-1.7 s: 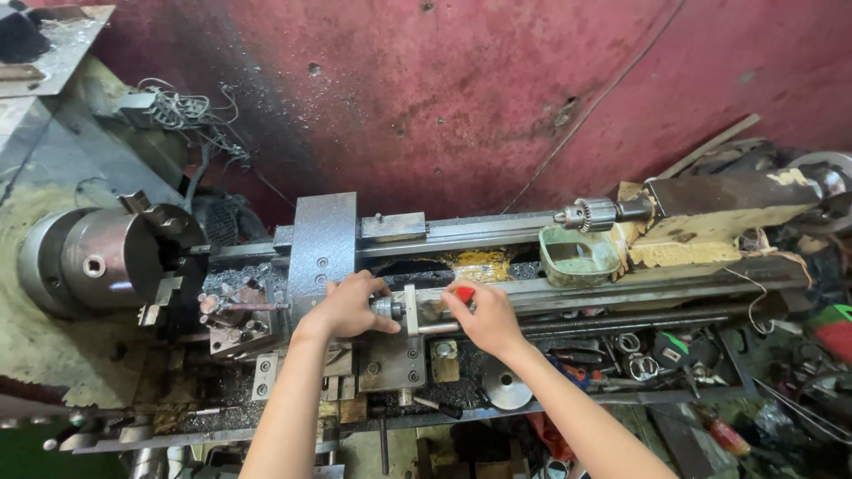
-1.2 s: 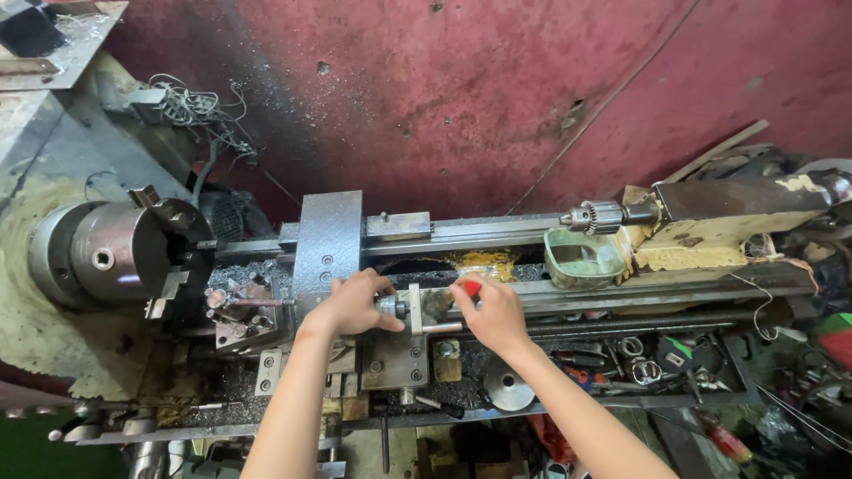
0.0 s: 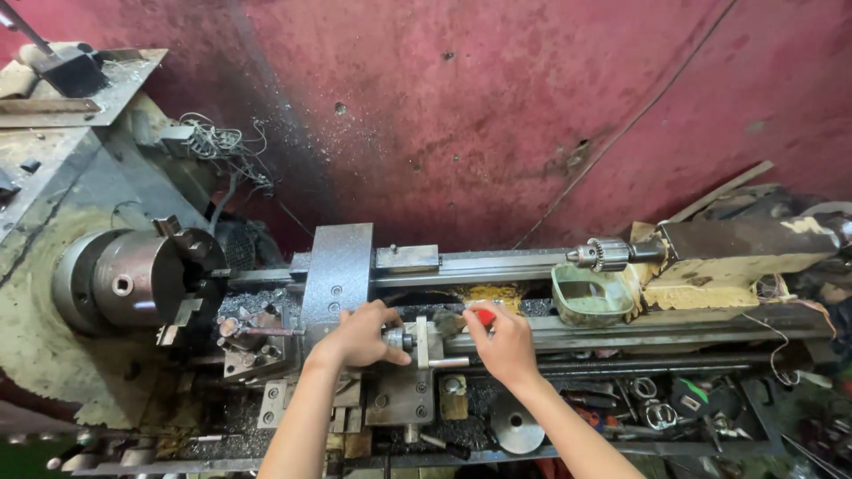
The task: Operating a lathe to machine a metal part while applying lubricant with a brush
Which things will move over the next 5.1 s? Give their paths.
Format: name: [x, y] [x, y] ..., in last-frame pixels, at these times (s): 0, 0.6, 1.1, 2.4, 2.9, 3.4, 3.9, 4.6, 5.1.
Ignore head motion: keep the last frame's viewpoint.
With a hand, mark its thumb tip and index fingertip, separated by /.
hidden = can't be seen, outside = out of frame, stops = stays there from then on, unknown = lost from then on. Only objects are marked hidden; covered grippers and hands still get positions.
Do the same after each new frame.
red-handled brush: [469, 318] [457, 330] [462, 325] [466, 332] [597, 314] [590, 301] [598, 294] [622, 297] [618, 297]
right hand: [465, 313]/[466, 315] [454, 325]/[454, 329] [460, 323]/[459, 322] [466, 328]/[467, 328] [591, 321]/[591, 316] [588, 303]/[590, 297] [601, 295]/[602, 294] [633, 289]/[629, 293] [632, 291]/[629, 291]

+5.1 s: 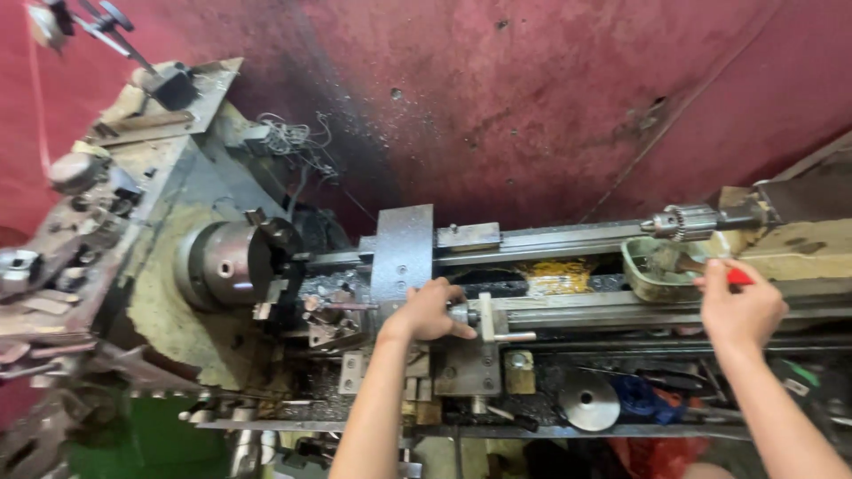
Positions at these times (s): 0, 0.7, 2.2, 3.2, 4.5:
red-handled brush: [702, 267] [514, 282] [531, 297] [531, 292] [482, 339]
left hand: [473, 337]/[465, 303] [476, 338]/[463, 306] [475, 336]/[463, 306] [473, 341]/[461, 305] [437, 333]/[451, 286]
right hand: [718, 260]/[715, 261] [514, 278]/[509, 278] [527, 295]/[529, 294] [537, 293]/[526, 292] [477, 348]/[480, 340]

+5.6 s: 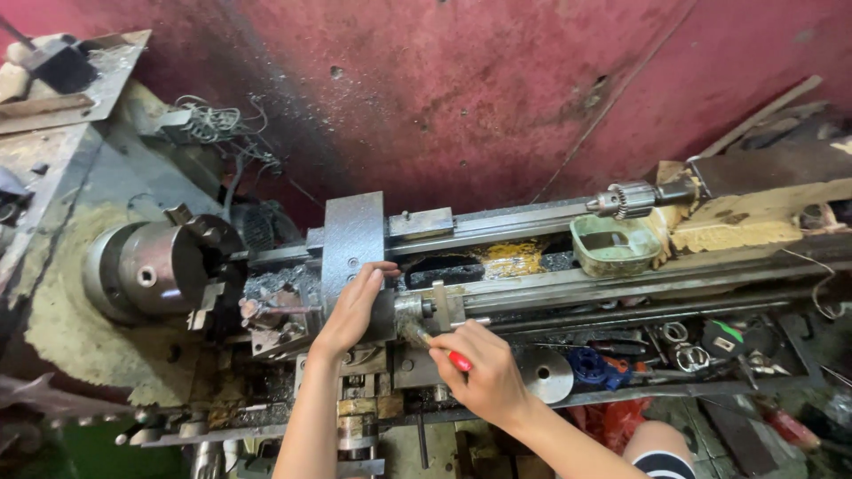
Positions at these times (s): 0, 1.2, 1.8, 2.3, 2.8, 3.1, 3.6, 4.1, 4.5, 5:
red-handled brush: [435, 346] [440, 354] [442, 356] [446, 364] [439, 331] [454, 353] [463, 341] [461, 328] [457, 322] [452, 323]
left hand: [378, 272]/[397, 270] [380, 271]/[400, 273] [381, 271]/[401, 276] [384, 274]/[401, 279] [392, 300]/[402, 284] [417, 321]/[411, 284] [424, 326]/[418, 299] [424, 332]/[417, 294] [426, 332]/[414, 295] [424, 330]/[411, 301]
right hand: [431, 351]/[434, 347] [439, 361]/[441, 357] [444, 363]/[443, 358] [444, 367]/[444, 365] [439, 343]/[435, 331] [460, 360]/[458, 355] [471, 344]/[465, 341] [460, 332]/[458, 326] [457, 325]/[456, 320] [453, 324]/[450, 319]

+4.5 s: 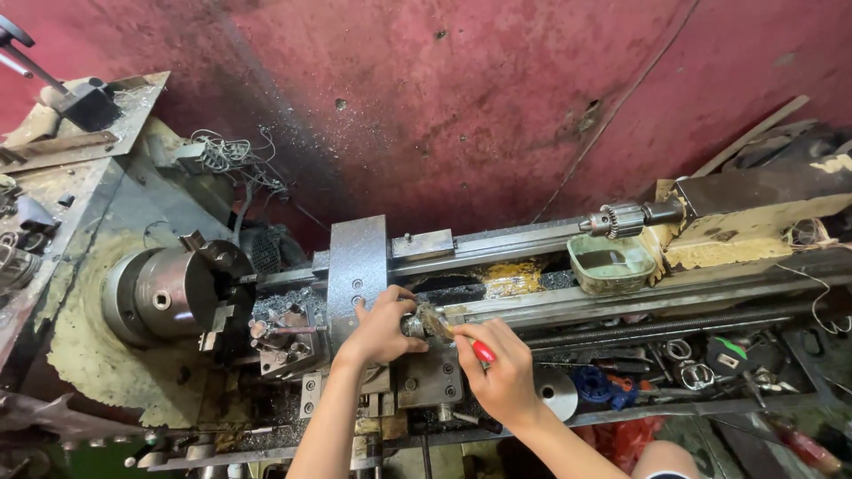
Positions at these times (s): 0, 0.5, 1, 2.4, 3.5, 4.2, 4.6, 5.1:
red-handled brush: [457, 337] [452, 338] [452, 335] [443, 366] [441, 364] [435, 356] [442, 369] [433, 382]
left hand: [430, 349]/[417, 313] [427, 347]/[414, 319] [429, 355]/[418, 314] [395, 294]/[412, 287] stops
right hand: [457, 340]/[456, 335] [454, 339]/[451, 335] [455, 338]/[452, 333] [440, 376]/[441, 376] [438, 361]/[443, 371] [429, 363]/[429, 374] [434, 365]/[444, 381] [424, 393]/[431, 400]

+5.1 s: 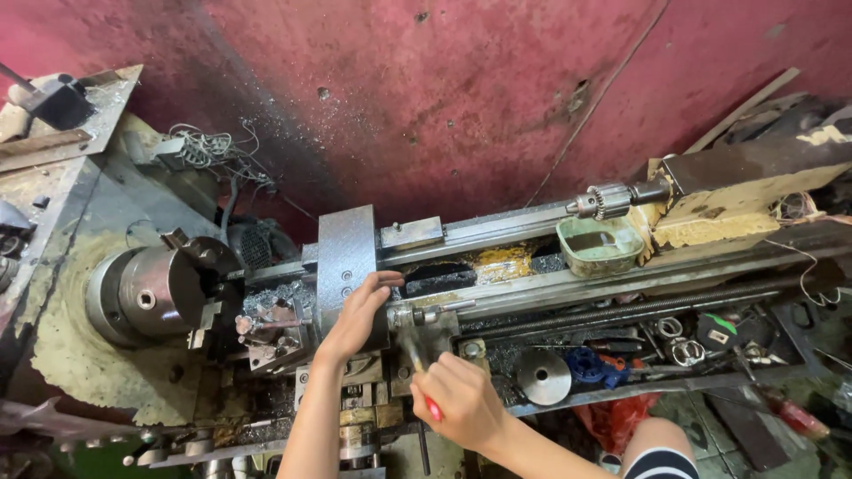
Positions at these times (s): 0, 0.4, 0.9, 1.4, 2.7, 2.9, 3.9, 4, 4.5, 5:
red-handled brush: [421, 371] [417, 338] [426, 376] [419, 347] [427, 354] [424, 323] [444, 349] [447, 349] [448, 335] [439, 310]
left hand: [386, 289]/[401, 279] [384, 290]/[400, 280] [384, 289]/[400, 280] [382, 289]/[400, 279] [384, 286]/[403, 283] [384, 285]/[402, 283] [415, 329]/[412, 299] [417, 330]/[411, 301] [415, 334]/[409, 303] [413, 343]/[404, 288]
right hand: [413, 382]/[420, 389] [411, 349]/[414, 352] [418, 376]/[436, 396] [417, 359]/[416, 360] [421, 355]/[433, 369] [420, 327]/[427, 334] [447, 353]/[445, 353] [449, 351]/[447, 351] [451, 338]/[450, 340] [442, 311]/[439, 313]

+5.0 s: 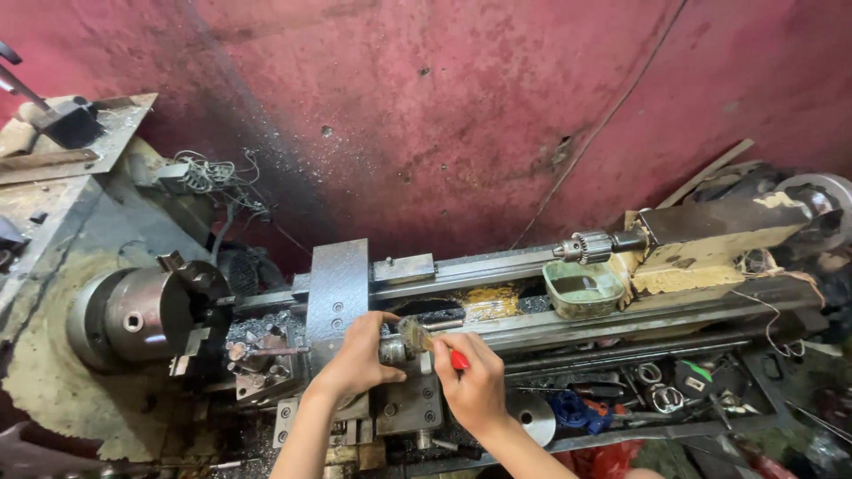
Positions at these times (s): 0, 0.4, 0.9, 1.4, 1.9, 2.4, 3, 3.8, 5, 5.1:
red-handled brush: [434, 345] [421, 409] [416, 339] [419, 378] [407, 392] [411, 390] [410, 390] [441, 391] [418, 385] [424, 389]
left hand: [403, 378]/[396, 323] [379, 354]/[396, 313] [382, 316]/[395, 307] [376, 312]/[397, 310] [377, 315]/[397, 313] [386, 320]/[401, 317] [388, 323]/[399, 319] [410, 364]/[404, 337] [397, 380]/[400, 320] [398, 385]/[400, 319]
right hand: [437, 345]/[434, 347] [419, 406]/[429, 424] [415, 341]/[416, 345] [412, 378]/[419, 392] [404, 393]/[410, 406] [405, 394]/[411, 403] [409, 392]/[418, 406] [443, 383]/[444, 391] [417, 389]/[431, 404] [420, 385]/[429, 397]

